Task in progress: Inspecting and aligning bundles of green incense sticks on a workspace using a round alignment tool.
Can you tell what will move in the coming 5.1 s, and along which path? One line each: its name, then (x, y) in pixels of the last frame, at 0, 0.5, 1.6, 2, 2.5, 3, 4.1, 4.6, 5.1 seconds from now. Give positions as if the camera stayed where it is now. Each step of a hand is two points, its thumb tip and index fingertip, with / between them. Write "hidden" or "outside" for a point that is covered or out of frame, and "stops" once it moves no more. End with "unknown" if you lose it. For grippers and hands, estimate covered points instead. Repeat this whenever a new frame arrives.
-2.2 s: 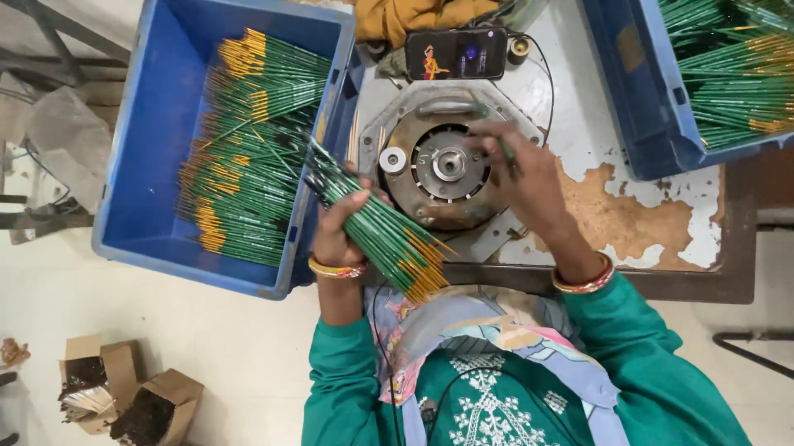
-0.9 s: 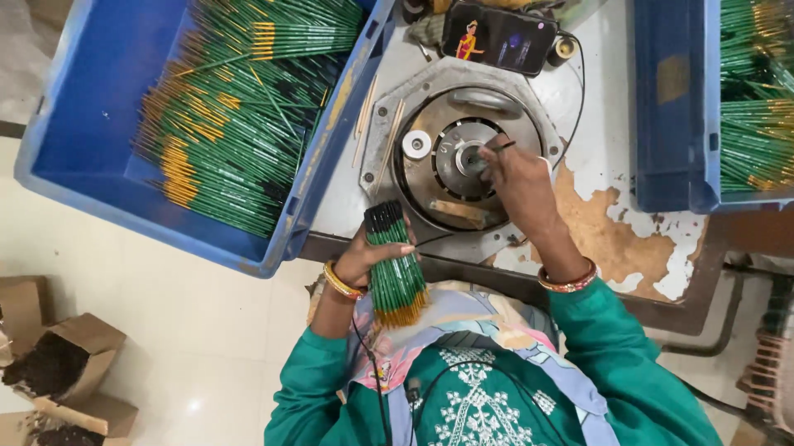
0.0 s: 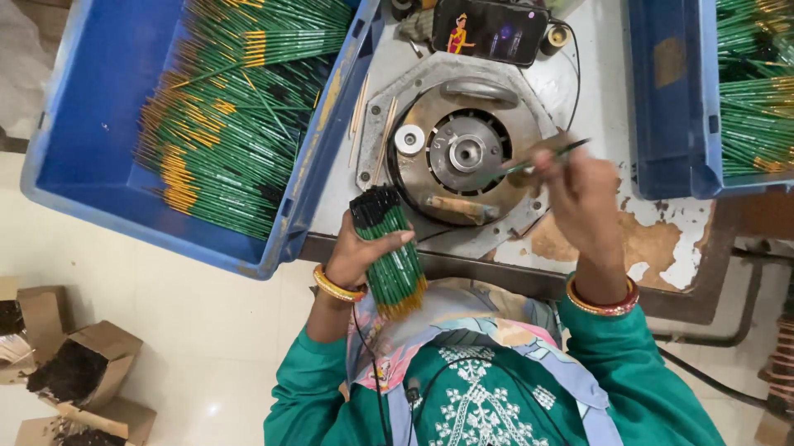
large bundle of green sticks with yellow tips: (390, 253) (391, 271) (394, 266) (404, 264) (387, 277) (404, 277) (392, 260) (399, 276) (396, 275)
small bunch of green sticks: (531, 162) (475, 156) (478, 157) (437, 232) (465, 163) (430, 242) (531, 182) (490, 191) (474, 156)
left hand: (407, 241)/(402, 222) (404, 246)/(398, 231) (406, 251)/(400, 223) (425, 249)/(417, 211) (400, 256)/(395, 226) (426, 265)/(425, 226) (408, 241)/(402, 220) (421, 256)/(412, 231) (410, 255)/(407, 226)
right hand: (538, 155)/(532, 164) (482, 159)/(484, 145) (486, 168)/(483, 152) (460, 247)/(455, 226) (484, 168)/(481, 151) (445, 262)/(446, 240) (515, 188)/(509, 175) (475, 189)/(468, 179) (500, 170)/(496, 139)

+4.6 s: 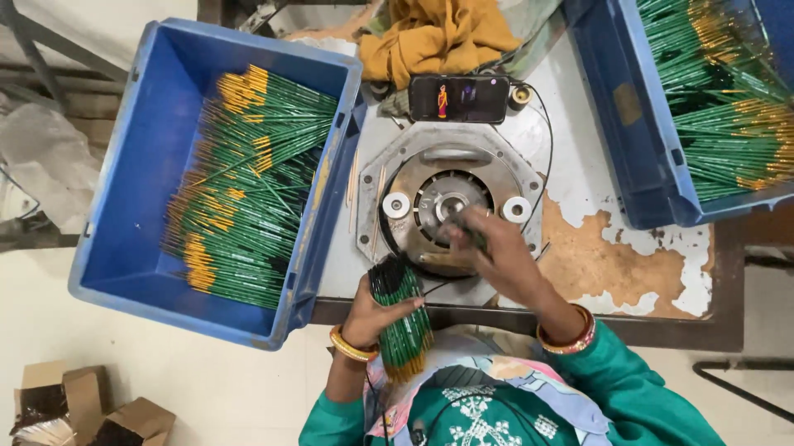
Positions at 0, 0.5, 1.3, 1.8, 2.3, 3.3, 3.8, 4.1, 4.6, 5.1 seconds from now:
large bundle of green sticks with yellow tips: (401, 320) (400, 319) (401, 316) (397, 306) (399, 307) (397, 307) (384, 306) (392, 322) (403, 306) (391, 315)
small bunch of green sticks: (469, 232) (453, 203) (453, 200) (413, 280) (449, 198) (413, 287) (581, 207) (459, 210) (430, 285) (449, 207)
left hand: (419, 299)/(409, 276) (410, 299)/(405, 273) (414, 292)/(405, 264) (420, 304)/(410, 262) (407, 288)/(398, 263) (393, 299)/(405, 268) (394, 287)/(385, 260) (400, 297)/(394, 279) (430, 303)/(417, 272) (398, 294)/(388, 269)
right hand: (455, 232)/(448, 224) (479, 212)/(470, 186) (479, 219)/(473, 196) (426, 282)/(427, 262) (480, 204)/(472, 189) (431, 306)/(428, 274) (548, 218)/(535, 215) (476, 222)/(474, 195) (458, 293)/(449, 268) (471, 216)/(462, 195)

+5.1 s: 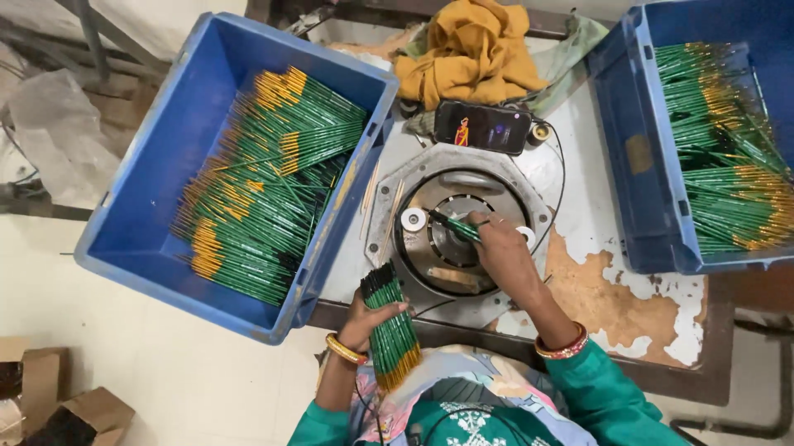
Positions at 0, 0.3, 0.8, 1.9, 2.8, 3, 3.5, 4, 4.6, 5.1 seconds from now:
large bundle of green sticks with yellow tips: (390, 327) (406, 320) (392, 325) (396, 322) (400, 322) (403, 316) (391, 327) (399, 329) (404, 315) (388, 337)
small bunch of green sticks: (459, 227) (430, 285) (458, 219) (461, 220) (458, 257) (448, 278) (457, 225) (459, 226) (431, 292) (452, 231)
left hand: (399, 306)/(390, 282) (430, 312)/(428, 274) (397, 296)/(394, 279) (411, 304)/(402, 277) (422, 313)/(413, 275) (428, 308)/(422, 272) (404, 313)/(395, 285) (415, 300)/(410, 283) (429, 310)/(422, 277) (395, 313)/(392, 296)
right hand: (479, 238)/(473, 217) (445, 291)/(442, 270) (476, 231)/(473, 206) (467, 238)/(461, 223) (454, 268)/(452, 245) (458, 289)/(455, 270) (468, 239)/(464, 221) (485, 240)/(484, 217) (452, 301)/(444, 281) (474, 240)/(469, 219)

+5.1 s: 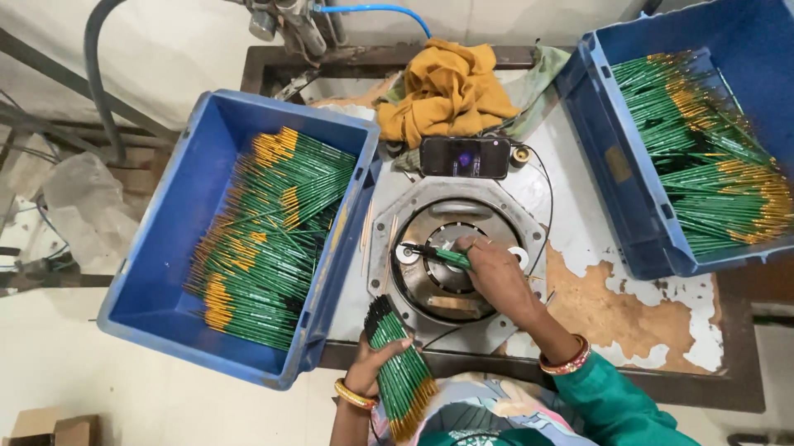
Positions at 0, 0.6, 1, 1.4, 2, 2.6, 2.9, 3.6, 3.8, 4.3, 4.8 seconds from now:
large bundle of green sticks with yellow tips: (398, 367) (406, 362) (406, 362) (408, 351) (397, 349) (401, 355) (397, 361) (404, 357) stops
small bunch of green sticks: (448, 256) (454, 251) (451, 272) (457, 270) (448, 247) (489, 276) (447, 257) (450, 259) (447, 252) (463, 291) (456, 254)
left hand: (403, 341)/(399, 325) (415, 333)/(410, 313) (421, 340)/(414, 316) (425, 336)/(418, 313) (411, 336)/(404, 317) (421, 340)/(414, 313) (414, 344)/(406, 319) (411, 321)/(407, 311) (408, 336)/(404, 327) (425, 334)/(415, 308) (416, 335)/(411, 318)
right hand: (470, 263)/(462, 244) (480, 265)/(473, 238) (447, 286)/(444, 263) (465, 287)/(468, 263) (468, 263)/(463, 240) (471, 294)/(463, 272) (471, 265)/(462, 243) (475, 268)/(464, 243) (473, 265)/(461, 238) (467, 307)/(462, 287) (462, 270)/(457, 250)

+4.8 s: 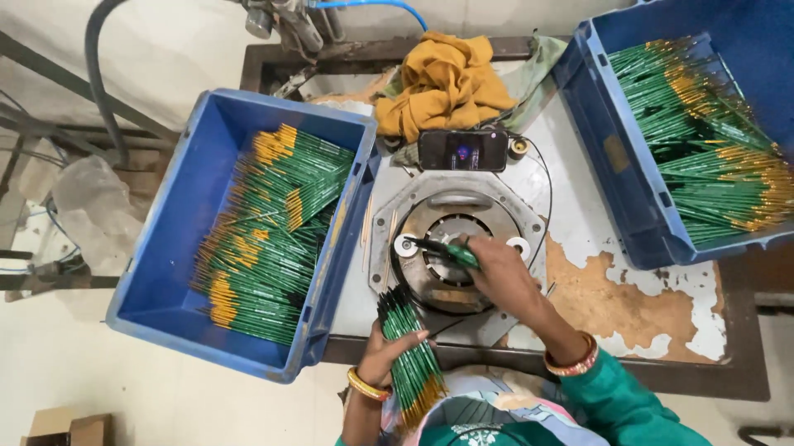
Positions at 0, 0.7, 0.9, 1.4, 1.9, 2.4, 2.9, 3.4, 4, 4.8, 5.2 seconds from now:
large bundle of green sticks with yellow tips: (409, 356) (422, 352) (403, 333) (411, 351) (410, 348) (391, 348) (403, 337) (427, 343) (413, 355) (413, 333) (412, 348)
small bunch of green sticks: (458, 253) (439, 320) (499, 267) (459, 250) (457, 256) (474, 242) (690, 146) hidden hidden hidden hidden
small bunch of green sticks: hidden hidden hidden hidden hidden hidden hidden hidden (495, 249) (510, 252) (469, 244)
left hand: (420, 334)/(415, 318) (443, 346)/(439, 308) (416, 319)/(411, 306) (421, 336)/(415, 323) (426, 330)/(421, 317) (397, 331)/(394, 312) (409, 315)/(408, 302) (447, 336)/(438, 314) (413, 326)/(412, 313) (428, 317)/(418, 297) (424, 331)/(419, 319)
right hand: (464, 268)/(458, 249) (443, 334)/(447, 312) (481, 289)/(480, 269) (470, 263)/(461, 246) (482, 259)/(474, 241) (491, 257)/(485, 230) (693, 176)/(707, 145) (530, 248)/(533, 230) (499, 255)/(494, 252) (492, 265)/(489, 267) (472, 254)/(467, 244)

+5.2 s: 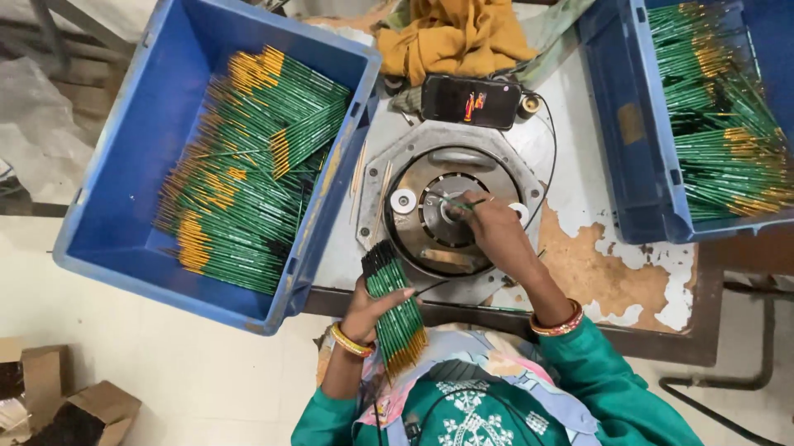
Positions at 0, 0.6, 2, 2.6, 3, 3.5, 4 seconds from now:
small bunch of green sticks: (464, 206) (457, 209) (455, 249) (465, 229) (454, 212) (429, 261) (448, 216)
left hand: (407, 293)/(402, 280) (403, 290)/(400, 276) (418, 298)/(415, 271) (411, 297)/(403, 279) (412, 289)/(406, 277) (412, 306)/(412, 282) (396, 298)/(394, 285)
right hand: (466, 217)/(462, 206) (479, 217)/(470, 200) (448, 272)/(456, 262) (460, 232)/(451, 222) (486, 230)/(478, 199) (446, 262)/(440, 238) (470, 227)/(463, 209)

